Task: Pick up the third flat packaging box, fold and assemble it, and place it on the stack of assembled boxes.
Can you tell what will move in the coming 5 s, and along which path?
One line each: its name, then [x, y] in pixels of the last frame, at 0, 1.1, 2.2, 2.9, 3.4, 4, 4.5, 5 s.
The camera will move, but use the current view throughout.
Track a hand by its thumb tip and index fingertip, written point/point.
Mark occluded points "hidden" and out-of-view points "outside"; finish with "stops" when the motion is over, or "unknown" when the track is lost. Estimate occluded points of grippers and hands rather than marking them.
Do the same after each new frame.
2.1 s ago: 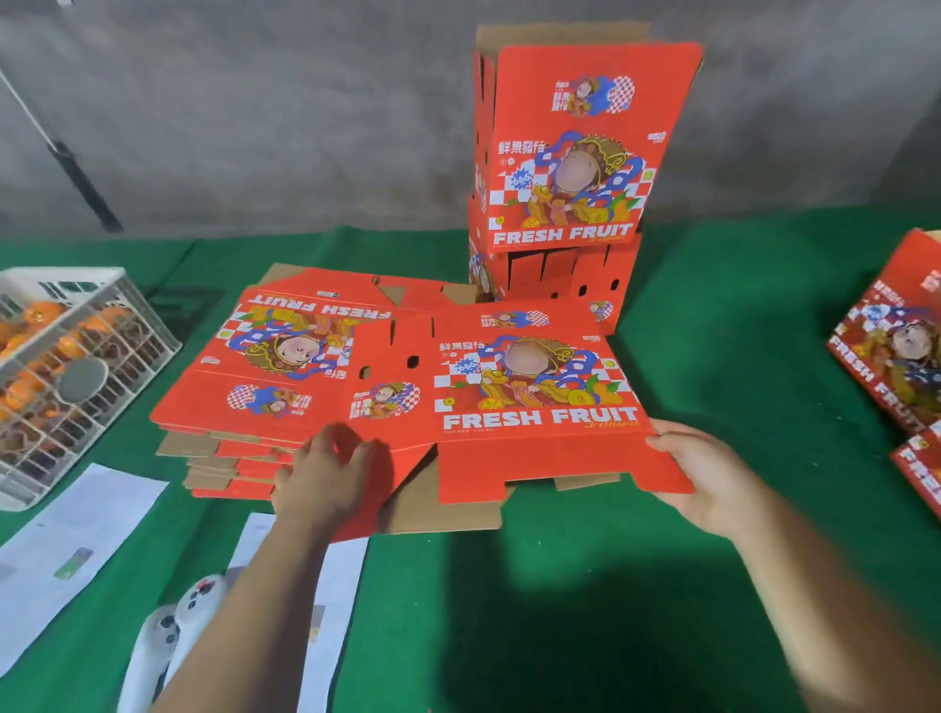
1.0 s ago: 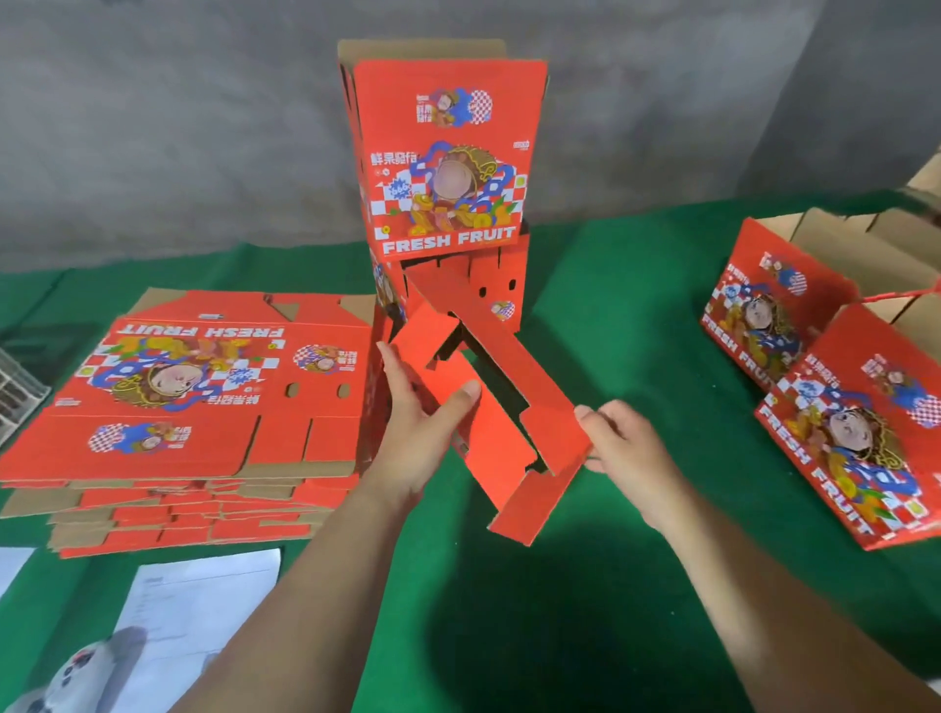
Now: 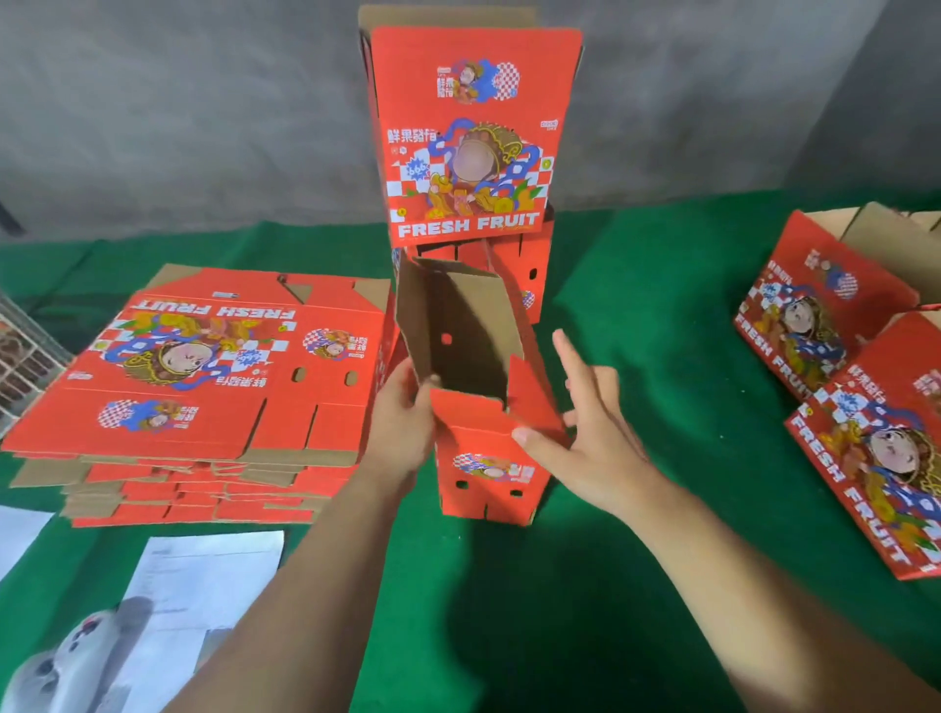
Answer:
red Fresh Fruit cardboard box: [475, 390] [489, 431] [509, 432] [506, 426] [508, 423] [516, 432] [521, 443] [535, 386]
left hand: [441, 378]/[450, 361] [437, 364]/[428, 341] [437, 399]/[421, 344] [463, 379]/[445, 341] [465, 342]/[432, 344] [479, 384]/[432, 344] [411, 347]/[414, 369] [483, 402]/[460, 384]
right hand: [518, 435]/[562, 335] [566, 409]/[576, 348] [561, 411]/[536, 369] [580, 397]/[603, 344] [591, 405]/[590, 380] [552, 373]/[592, 322] [583, 348]/[615, 344] [626, 378]/[646, 384]

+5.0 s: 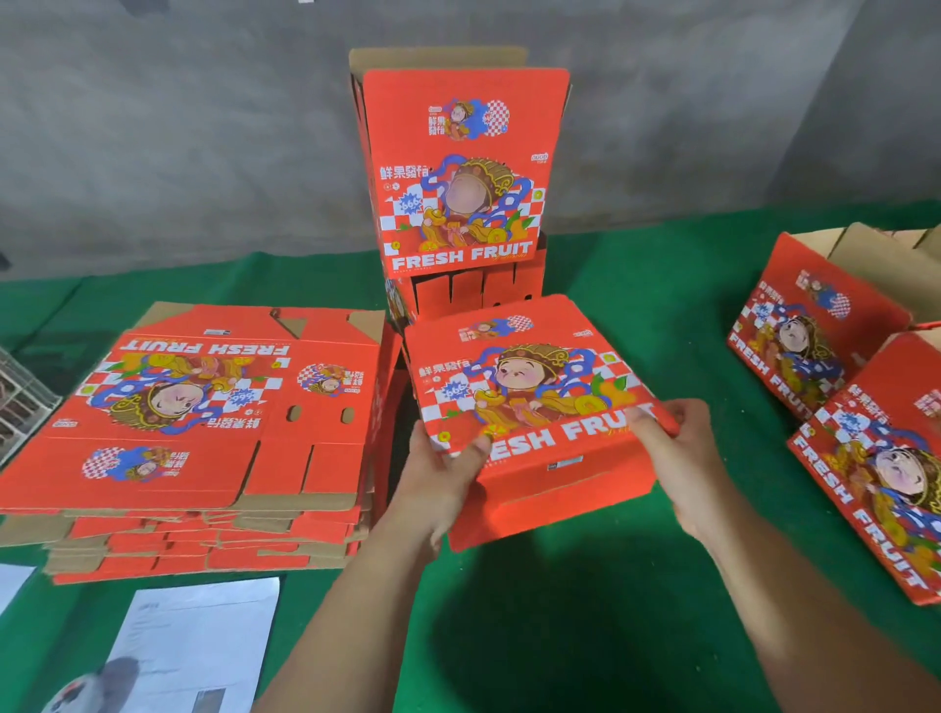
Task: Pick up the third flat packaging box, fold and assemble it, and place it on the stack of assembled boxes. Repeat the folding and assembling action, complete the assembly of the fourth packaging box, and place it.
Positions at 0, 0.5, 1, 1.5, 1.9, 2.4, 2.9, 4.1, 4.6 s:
red Fresh Fruit cardboard box: [537, 419] [568, 405] [562, 422] [611, 344] [604, 277] [603, 291] stops
red Fresh Fruit cardboard box: [209, 407] [209, 407] [209, 407] [209, 407] [209, 407] [209, 407] [215, 419] [536, 487] [554, 508]
left hand: [485, 440]/[461, 420] [529, 495]/[514, 429] [532, 466]/[517, 462] [566, 409]/[555, 386] [579, 345]/[558, 314] [548, 366]/[558, 367] [374, 479]/[346, 451] [398, 477]/[382, 505] [481, 498]/[460, 492]
right hand: [629, 409]/[650, 415] [535, 449]/[595, 398] [561, 455]/[608, 400] [639, 401]/[637, 365] [612, 340]/[619, 311] [542, 383]/[543, 365] [406, 482]/[412, 450] [694, 523]/[680, 516] [689, 472]/[650, 495]

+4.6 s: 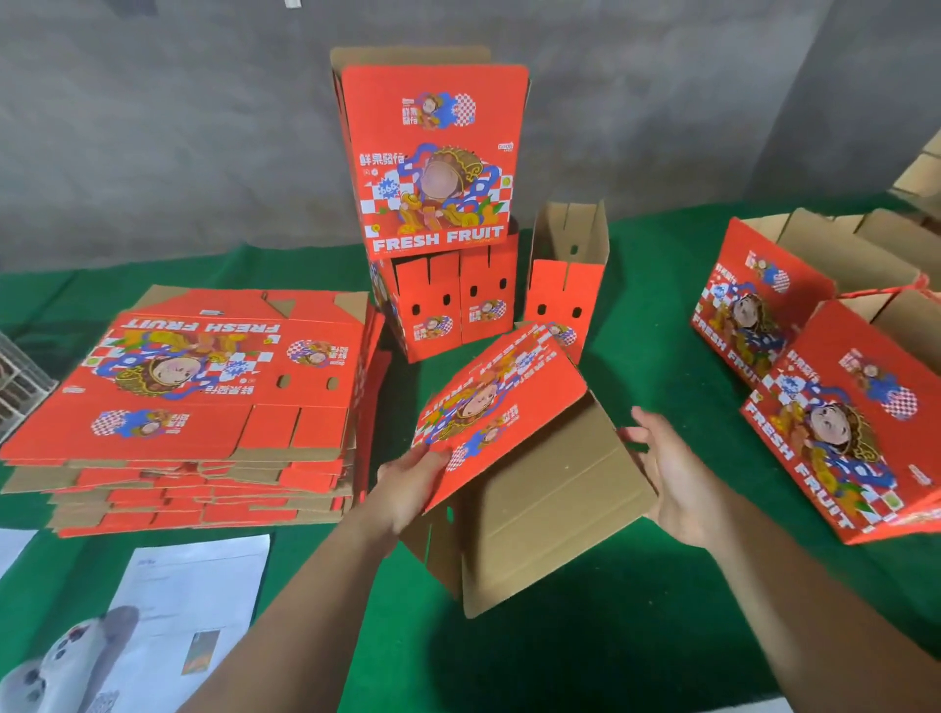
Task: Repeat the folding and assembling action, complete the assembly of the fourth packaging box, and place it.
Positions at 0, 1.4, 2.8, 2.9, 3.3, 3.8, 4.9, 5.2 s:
red Fresh Fruit cardboard box: [522, 463] [495, 368] [500, 382] [508, 380] [504, 374] [468, 381] [481, 402] [491, 398]
left hand: [449, 441]/[433, 443] [513, 394]/[436, 346] [507, 387]/[468, 349] [502, 375]/[472, 337] [550, 392]/[501, 324] [411, 367]/[417, 366] [390, 389]/[395, 384] [397, 402]/[407, 389]
right hand: [628, 412]/[598, 436] [512, 484]/[508, 446] [514, 373]/[544, 363] [510, 371]/[540, 351] [457, 432]/[467, 395] [527, 361]/[581, 331] [569, 354]/[600, 336] [601, 385]/[569, 345]

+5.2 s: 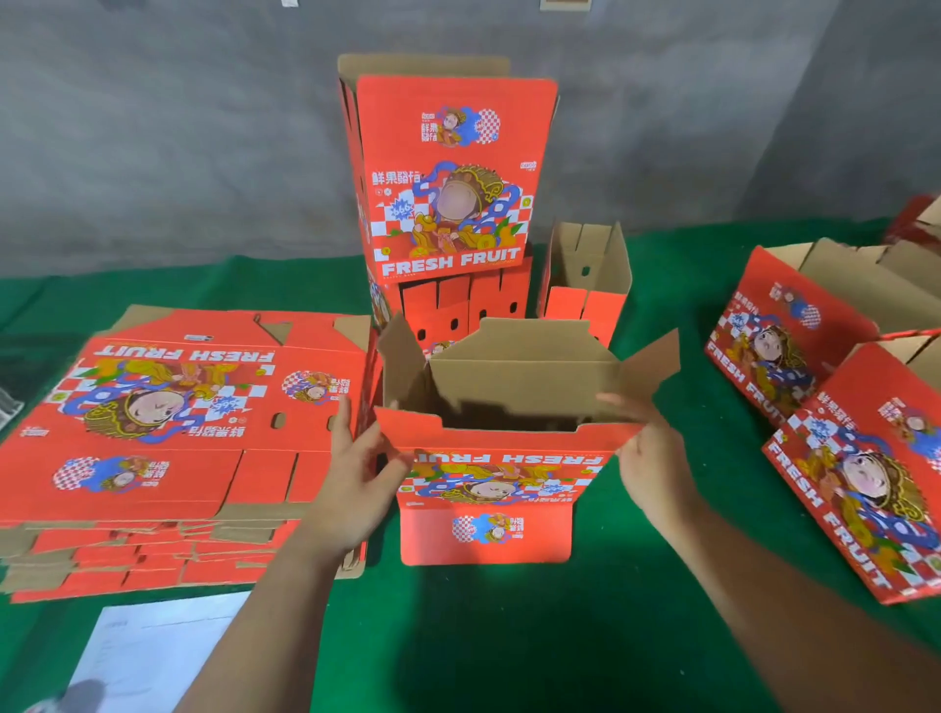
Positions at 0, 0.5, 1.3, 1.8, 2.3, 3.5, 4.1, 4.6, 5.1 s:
red Fresh Fruit cardboard box: [507, 441] [500, 444] [502, 447] [501, 443] [508, 432] [522, 440] [552, 446] [544, 378] [576, 365]
left hand: [411, 458]/[424, 447] [411, 432]/[393, 422] [390, 450]/[360, 400] [451, 408]/[436, 360] [454, 400]/[413, 345] [462, 429]/[408, 403] [440, 439]/[453, 413] [480, 474]/[438, 417] [542, 497]/[527, 438]
right hand: [635, 439]/[602, 394] [586, 430]/[629, 378] [511, 433]/[533, 359] [512, 447]/[539, 370] [556, 442]/[575, 406] [547, 430]/[608, 354] [641, 383]/[642, 418] [601, 448]/[600, 435] [551, 429]/[615, 375]

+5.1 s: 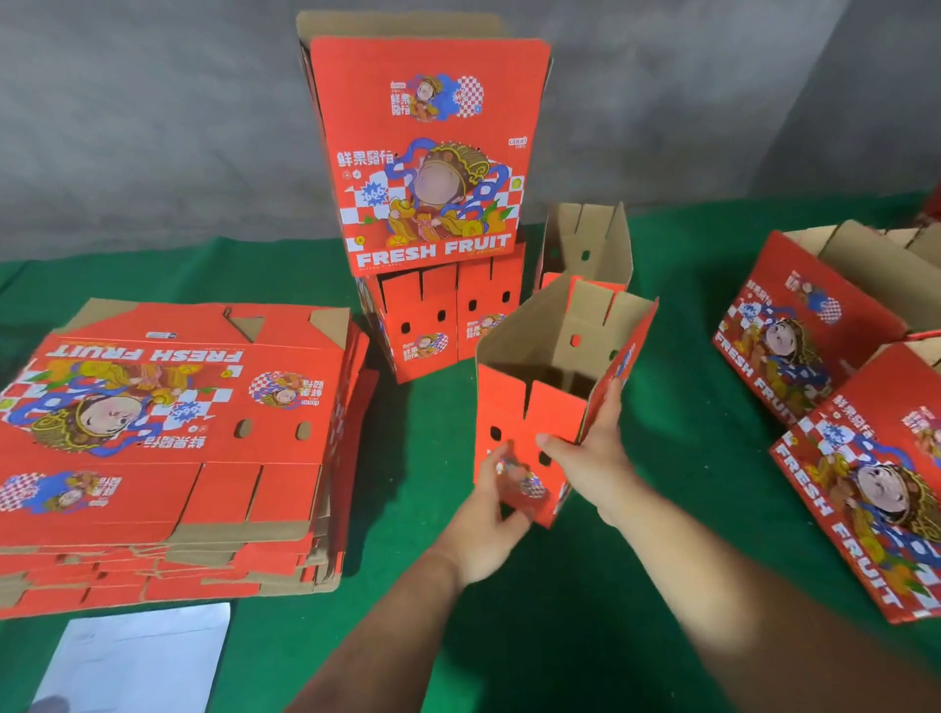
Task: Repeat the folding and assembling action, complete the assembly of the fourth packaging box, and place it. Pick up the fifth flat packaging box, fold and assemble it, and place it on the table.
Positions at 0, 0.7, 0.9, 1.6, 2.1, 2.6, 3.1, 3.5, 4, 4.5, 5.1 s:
red Fresh Fruit cardboard box: [556, 390] [589, 272] [611, 288] stops
red Fresh Fruit cardboard box: [162, 423] [162, 423] [162, 423] [164, 429] [333, 462] [442, 447] [492, 440] [517, 463] [508, 458] [513, 438] [557, 436]
red Fresh Fruit cardboard box: hidden hidden hidden hidden outside outside outside [218, 520] [211, 504] [158, 560] [158, 560]
left hand: [525, 515]/[511, 448] [541, 401]/[527, 365] [522, 392]/[517, 364] [345, 514]/[288, 454] [468, 562]/[428, 503] [283, 502]/[243, 474] [321, 463]/[306, 440] [305, 498]/[300, 466] [315, 482]/[289, 450] [350, 459]/[327, 472] [403, 498]/[399, 467]
right hand: [538, 440]/[610, 379] [555, 356]/[614, 346] [533, 372]/[559, 343] [393, 475]/[398, 454] [472, 513]/[456, 496] [567, 511]/[562, 478] [625, 478]/[624, 483] [660, 497]/[655, 516] [640, 493]/[634, 507] [623, 479]/[617, 483] [684, 434]/[638, 441]

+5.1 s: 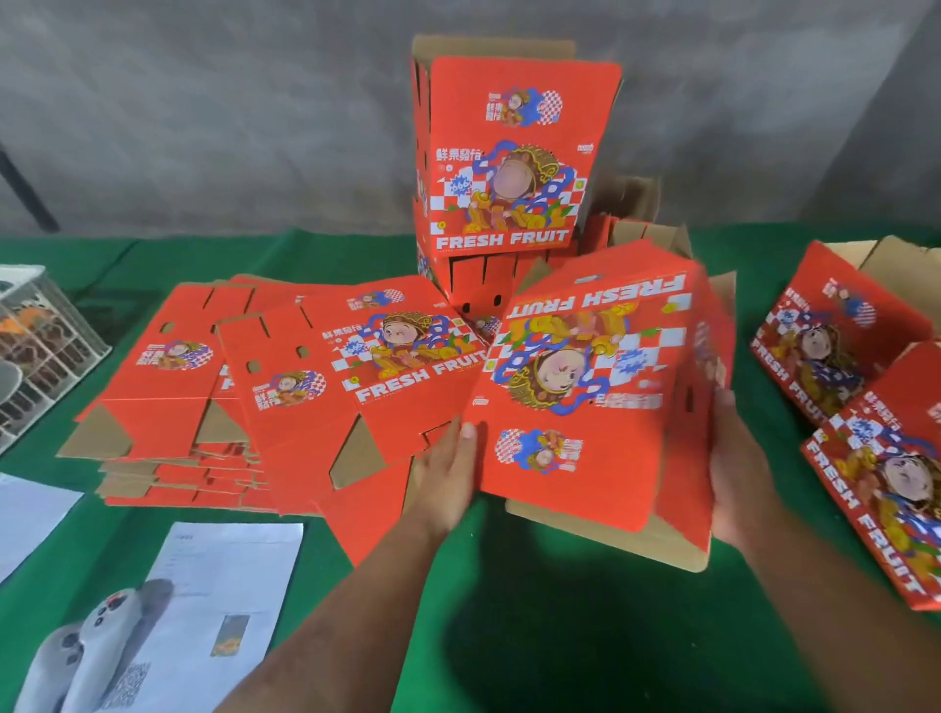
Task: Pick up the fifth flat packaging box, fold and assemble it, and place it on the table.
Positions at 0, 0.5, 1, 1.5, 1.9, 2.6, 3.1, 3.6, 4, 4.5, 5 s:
red Fresh Fruit cardboard box: [600, 397] [576, 408] [631, 401] [642, 403] [646, 423] [636, 387] [606, 390] [592, 403] [578, 430] [556, 437] [564, 435]
red Fresh Fruit cardboard box: [353, 394] [332, 370] stops
left hand: [472, 423]/[463, 410] [421, 440]/[404, 409] [506, 402]/[466, 383] [634, 445]/[589, 407] [518, 401]/[497, 403] [625, 417]/[587, 358] [567, 451]/[558, 378] [510, 438]/[536, 382] [463, 424]/[461, 412] [428, 424]/[463, 417] [422, 384]/[446, 411]
right hand: [715, 387]/[673, 401] [707, 399]/[685, 420] [793, 409]/[763, 426] [784, 416]/[766, 435] [793, 431]/[770, 441] [653, 421]/[685, 393] [622, 440]/[655, 385] [649, 374]/[673, 334] [693, 387]/[697, 381] [643, 445]/[658, 415] [679, 442]/[664, 441]

